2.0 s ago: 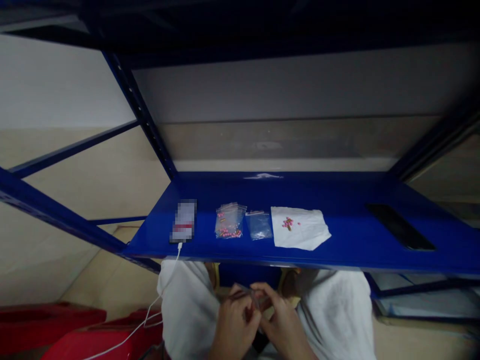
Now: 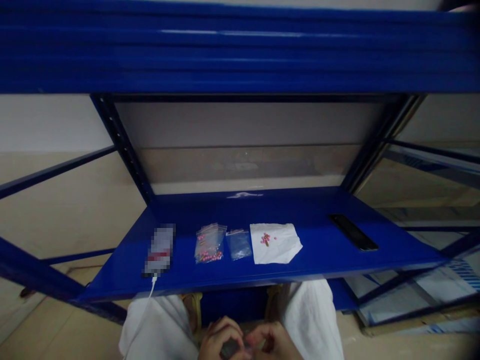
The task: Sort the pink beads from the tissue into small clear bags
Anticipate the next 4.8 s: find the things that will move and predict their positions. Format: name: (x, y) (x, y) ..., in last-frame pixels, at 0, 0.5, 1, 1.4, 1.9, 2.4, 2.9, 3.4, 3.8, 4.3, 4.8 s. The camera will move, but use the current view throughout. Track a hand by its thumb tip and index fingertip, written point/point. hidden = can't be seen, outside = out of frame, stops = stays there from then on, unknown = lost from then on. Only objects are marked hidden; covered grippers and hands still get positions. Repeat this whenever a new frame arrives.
small clear zip bag: (247, 350) (245, 352) (250, 330) (254, 313) (275, 263) (285, 247) stops

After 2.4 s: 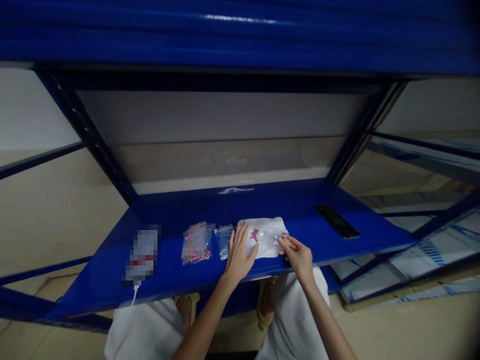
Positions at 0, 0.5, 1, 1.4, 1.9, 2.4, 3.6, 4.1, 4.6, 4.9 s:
small clear zip bag: (273, 241) (273, 240) (273, 241) (272, 240) (273, 241) (270, 241) (269, 234) (270, 232) (270, 232) (267, 223)
left hand: (255, 244)/(250, 225) (260, 251)/(257, 231) (252, 247)/(252, 231) (255, 248)/(259, 233) (252, 248)/(255, 235) (250, 250)/(252, 244) (253, 251)/(254, 236) stops
right hand: (279, 238)/(282, 235) (282, 240)/(283, 236) (283, 240)/(283, 242) (282, 239)/(283, 240) (282, 241)/(283, 242) (280, 241)/(281, 242) (277, 229)/(280, 229) (279, 223)/(277, 225) (278, 224)/(283, 226) (272, 215)/(274, 216)

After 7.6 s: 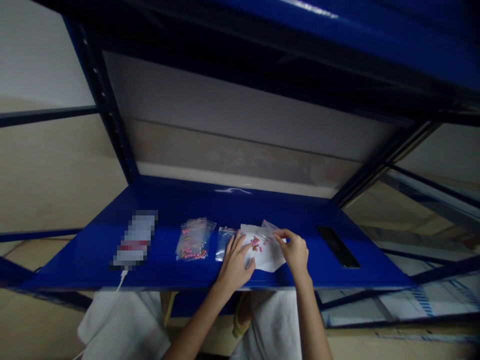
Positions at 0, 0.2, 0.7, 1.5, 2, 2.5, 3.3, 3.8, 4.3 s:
small clear zip bag: (269, 233) (271, 233) (268, 248) (264, 243) (265, 241) (275, 242) (273, 245) (266, 242) (270, 240)
left hand: (251, 259)/(255, 246) (251, 259)/(255, 246) (254, 253)/(250, 232) (233, 260)/(229, 249) (237, 264)/(237, 265) (260, 246)/(263, 247) (260, 244)/(264, 239) (260, 245)/(266, 244) (260, 241)/(264, 238)
right hand: (276, 234)/(275, 234) (277, 233)/(275, 232) (270, 241)/(266, 239) (268, 246)/(263, 242) (275, 248)/(270, 245) (290, 242)/(291, 235) (286, 239)/(283, 235) (267, 246)/(266, 242) (283, 233)/(284, 237)

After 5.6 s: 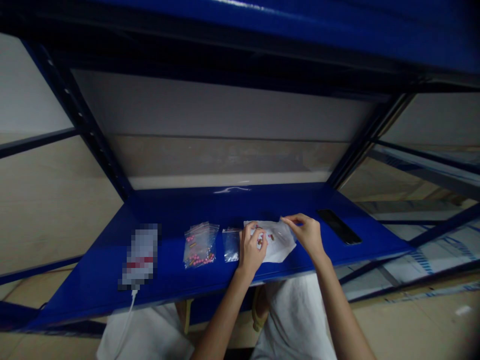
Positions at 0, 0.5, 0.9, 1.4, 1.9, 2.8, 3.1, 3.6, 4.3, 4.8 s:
right hand: (282, 217)/(284, 220) (277, 221)/(280, 223) (275, 218)/(271, 217) (273, 221)/(271, 221) (278, 217)/(280, 221) (278, 220)/(280, 217) (281, 218)/(280, 221) (278, 218)/(278, 221) (278, 217)/(274, 210) (277, 213)/(277, 213)

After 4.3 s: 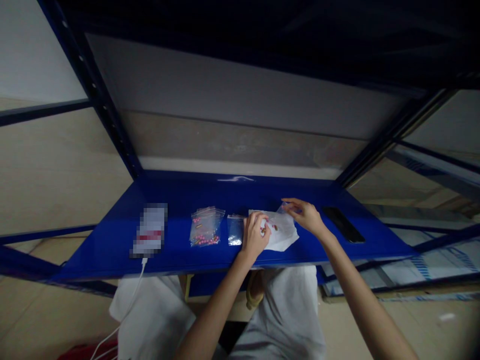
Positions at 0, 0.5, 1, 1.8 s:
small clear zip bag: (281, 217) (279, 219) (280, 219) (248, 239)
left hand: (265, 225)/(270, 220) (265, 226)/(270, 219) (266, 226)/(270, 220) (240, 241)/(240, 243)
right hand: (284, 208)/(281, 201) (284, 204)/(283, 205) (284, 207)/(286, 209) (251, 235)/(246, 237)

